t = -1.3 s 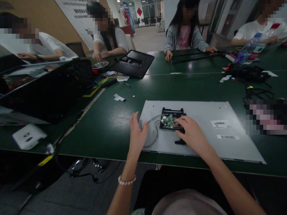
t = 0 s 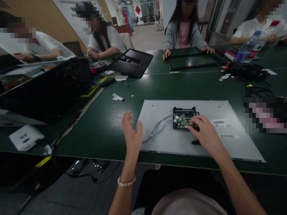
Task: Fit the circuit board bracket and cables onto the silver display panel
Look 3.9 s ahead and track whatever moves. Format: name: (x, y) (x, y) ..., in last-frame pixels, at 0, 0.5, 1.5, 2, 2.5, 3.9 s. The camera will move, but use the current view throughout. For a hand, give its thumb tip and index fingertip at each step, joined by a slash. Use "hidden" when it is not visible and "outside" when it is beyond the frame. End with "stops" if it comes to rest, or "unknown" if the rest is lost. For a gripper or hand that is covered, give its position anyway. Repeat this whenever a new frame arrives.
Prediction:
short white tape strip: (115, 96) (115, 96) (115, 95) (115, 95) (169, 99) (180, 107)
left hand: (140, 123)/(131, 111) (166, 127)/(166, 115) (119, 98)/(119, 96) (117, 97)/(115, 99) (166, 102)/(165, 104) (146, 91)/(147, 90)
right hand: (190, 126)/(189, 124) (191, 125)/(192, 123) (196, 123)/(193, 117) (196, 121)/(194, 116) (196, 123)/(194, 117) (201, 124)/(198, 118)

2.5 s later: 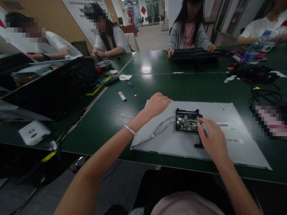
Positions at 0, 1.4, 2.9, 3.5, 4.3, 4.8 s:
short white tape strip: (171, 100) (183, 109) stops
long white tape strip: (122, 96) (122, 96) hidden (117, 96) (117, 100) (160, 120)
left hand: (168, 104)/(167, 105) (148, 92)/(149, 91) (125, 98)/(121, 92) (118, 99)/(116, 97) (116, 103)/(118, 102) (165, 129)/(167, 127)
right hand: (199, 126)/(197, 121) (204, 128)/(201, 121) (200, 130)/(198, 124) (199, 129)/(196, 123) (199, 132)/(196, 127) (188, 135)/(184, 124)

